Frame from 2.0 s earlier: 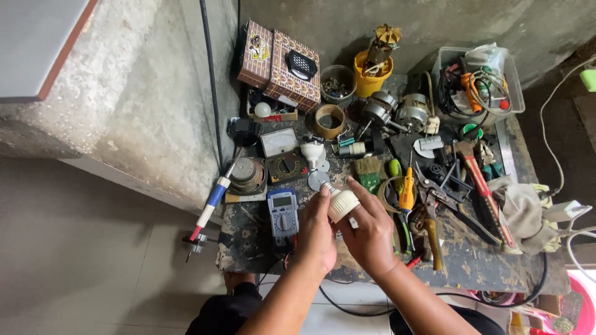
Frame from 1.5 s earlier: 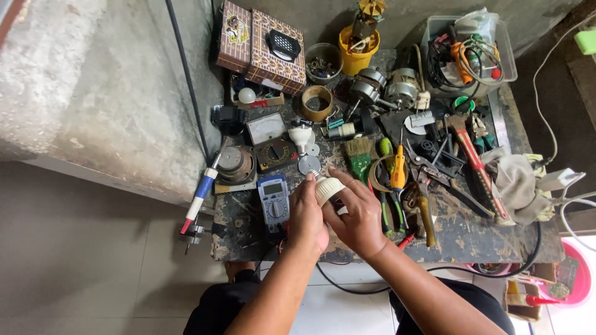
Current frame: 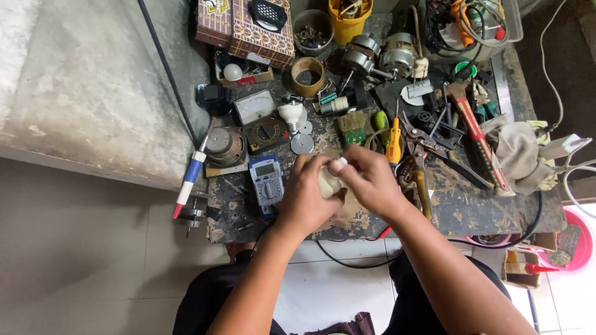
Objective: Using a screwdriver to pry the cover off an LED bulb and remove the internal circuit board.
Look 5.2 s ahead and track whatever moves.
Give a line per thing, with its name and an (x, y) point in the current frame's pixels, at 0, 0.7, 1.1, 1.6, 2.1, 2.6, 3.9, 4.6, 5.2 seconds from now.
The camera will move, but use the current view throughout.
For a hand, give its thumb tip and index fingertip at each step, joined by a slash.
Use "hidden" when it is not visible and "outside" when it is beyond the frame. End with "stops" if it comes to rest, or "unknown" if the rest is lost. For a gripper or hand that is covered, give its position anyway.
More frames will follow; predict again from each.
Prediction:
white plastic bulb housing: (329, 182) (329, 178) (304, 168) (315, 176) (319, 175) (324, 179) (319, 185) (314, 187) (318, 185)
metal bulb screw base: (336, 167) (340, 166) (310, 150) (324, 157) (330, 157) (334, 164) (337, 171) (332, 175) (341, 177)
green and black pliers: (387, 183) (387, 183) (387, 183) (391, 180) (398, 176) (366, 191) (351, 203) (341, 207) (349, 210)
cream masking tape roll: (379, 143) (379, 143) (379, 143) (379, 143) (397, 154) (393, 156) stops
left hand: (343, 194)/(331, 163) (342, 185)/(331, 162) (323, 176)/(298, 151) (335, 183)/(313, 161) (339, 182)/(321, 158) (340, 188)/(326, 163) (333, 203)/(324, 176) (331, 205)/(325, 176) (338, 199)/(330, 166)
right hand: (336, 165)/(336, 166) (338, 162)/(338, 173) (385, 185)/(398, 183) (376, 193)/(393, 185) (398, 200)/(402, 197) (363, 210)/(372, 207) (370, 229)/(361, 206) (368, 229)/(354, 192) (361, 233)/(348, 174)

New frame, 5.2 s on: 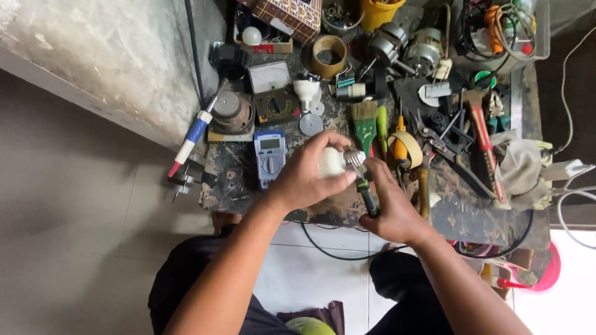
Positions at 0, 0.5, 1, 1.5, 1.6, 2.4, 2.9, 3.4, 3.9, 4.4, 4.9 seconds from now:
white plastic bulb housing: (332, 162) (328, 150) (333, 145) (327, 145) (326, 144) (332, 143) (331, 140) (320, 153) (318, 151) (328, 162) (318, 145)
metal bulb screw base: (355, 159) (346, 147) (350, 146) (343, 143) (343, 140) (348, 144) (347, 141) (337, 154) (330, 146) (380, 127) (364, 125)
green and black pliers: (365, 190) (350, 181) (358, 182) (351, 180) (355, 179) (367, 175) (351, 177) (343, 188) (330, 183) (367, 169) (368, 170)
left hand: (352, 179)/(347, 146) (322, 127)/(335, 137) (329, 122)/(344, 131) (323, 120)/(338, 130) (323, 120)/(337, 130) (333, 116)/(346, 123) (329, 113)/(344, 120) (324, 120)/(340, 140) (323, 118)/(332, 138) (329, 132)/(343, 161) (309, 116)/(326, 135)
right hand: (362, 219)/(360, 159) (351, 214)/(357, 155) (364, 200)/(366, 144) (358, 209)/(363, 151) (358, 210)/(362, 151) (369, 187)/(373, 134) (363, 190)/(371, 138) (367, 192)/(362, 137) (361, 194)/(359, 140) (381, 182)/(391, 137) (376, 197)/(377, 138)

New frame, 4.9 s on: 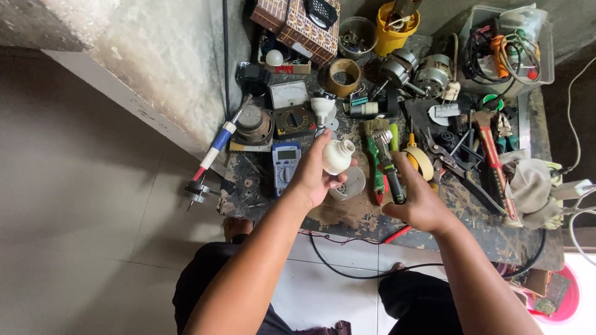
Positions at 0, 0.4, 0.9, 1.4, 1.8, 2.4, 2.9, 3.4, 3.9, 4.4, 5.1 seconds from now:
white plastic bulb housing: (337, 156) (338, 155) (338, 156) (338, 165) (342, 162) (342, 149) (343, 155) (349, 156) (346, 157) (351, 161) (352, 168)
metal bulb screw base: (383, 137) (380, 139) (382, 145) (382, 145) (382, 145) (365, 148) (369, 153) (389, 158) stops
green and black pliers: (391, 170) (389, 174) (394, 176) (390, 179) (385, 178) (384, 176) (391, 192) stops
left hand: (329, 130)/(344, 148) (330, 130)/(344, 146) (332, 131)/(344, 145) (337, 146)/(347, 153) (355, 156)/(362, 145) (351, 152)/(352, 146) (354, 156)/(355, 152) (361, 161)/(366, 154) (357, 160)/(361, 154) (368, 162)/(366, 159) (367, 170)/(367, 166)
right hand: (391, 209)/(391, 153) (395, 216)/(384, 167) (407, 220)/(362, 176) (403, 224)/(367, 182) (396, 224)/(367, 189) (383, 209)/(373, 190) (404, 184)/(410, 171) (380, 158)/(371, 156) (371, 166)/(373, 155) (372, 167)/(380, 153) (381, 159)/(376, 159)

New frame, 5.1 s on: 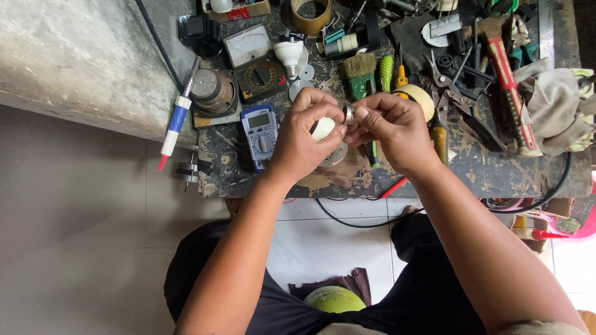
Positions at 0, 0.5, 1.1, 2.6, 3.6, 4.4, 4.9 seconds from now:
white plastic bulb housing: (323, 128) (322, 129) (314, 123) (317, 126) (315, 128) (340, 107) (344, 105)
left hand: (342, 128)/(341, 123) (340, 128)/(343, 121) (335, 117)/(335, 113) (317, 100)/(326, 106) (297, 92)/(323, 103) (327, 118)/(317, 88) (319, 122)/(322, 112)
right hand: (358, 110)/(352, 110) (355, 121)/(359, 102) (360, 118)/(364, 103) (355, 130)/(348, 119) (331, 136)/(331, 133) (356, 114)/(356, 98) (361, 110)/(363, 93)

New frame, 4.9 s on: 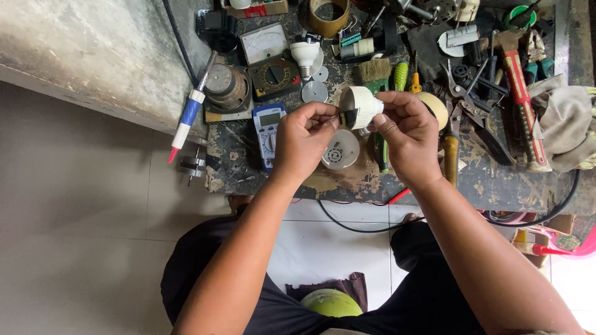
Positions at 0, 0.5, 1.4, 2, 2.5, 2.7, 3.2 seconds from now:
white plastic bulb housing: (360, 107) (371, 104) (362, 110) (346, 91) stops
small circuit board with wires: (347, 117) (336, 109) (354, 122) stops
left hand: (334, 122)/(337, 112) (321, 108)/(328, 99) (339, 121)/(347, 117) (355, 132)/(352, 114) (349, 125)/(348, 109) (347, 122)/(346, 109) (351, 125)/(349, 109)
right hand: (376, 113)/(379, 96) (385, 108)/(388, 95) (364, 137)/(361, 117) (367, 127)/(364, 123) (365, 127)/(362, 124) (363, 126)/(360, 124) (361, 130)/(359, 125)

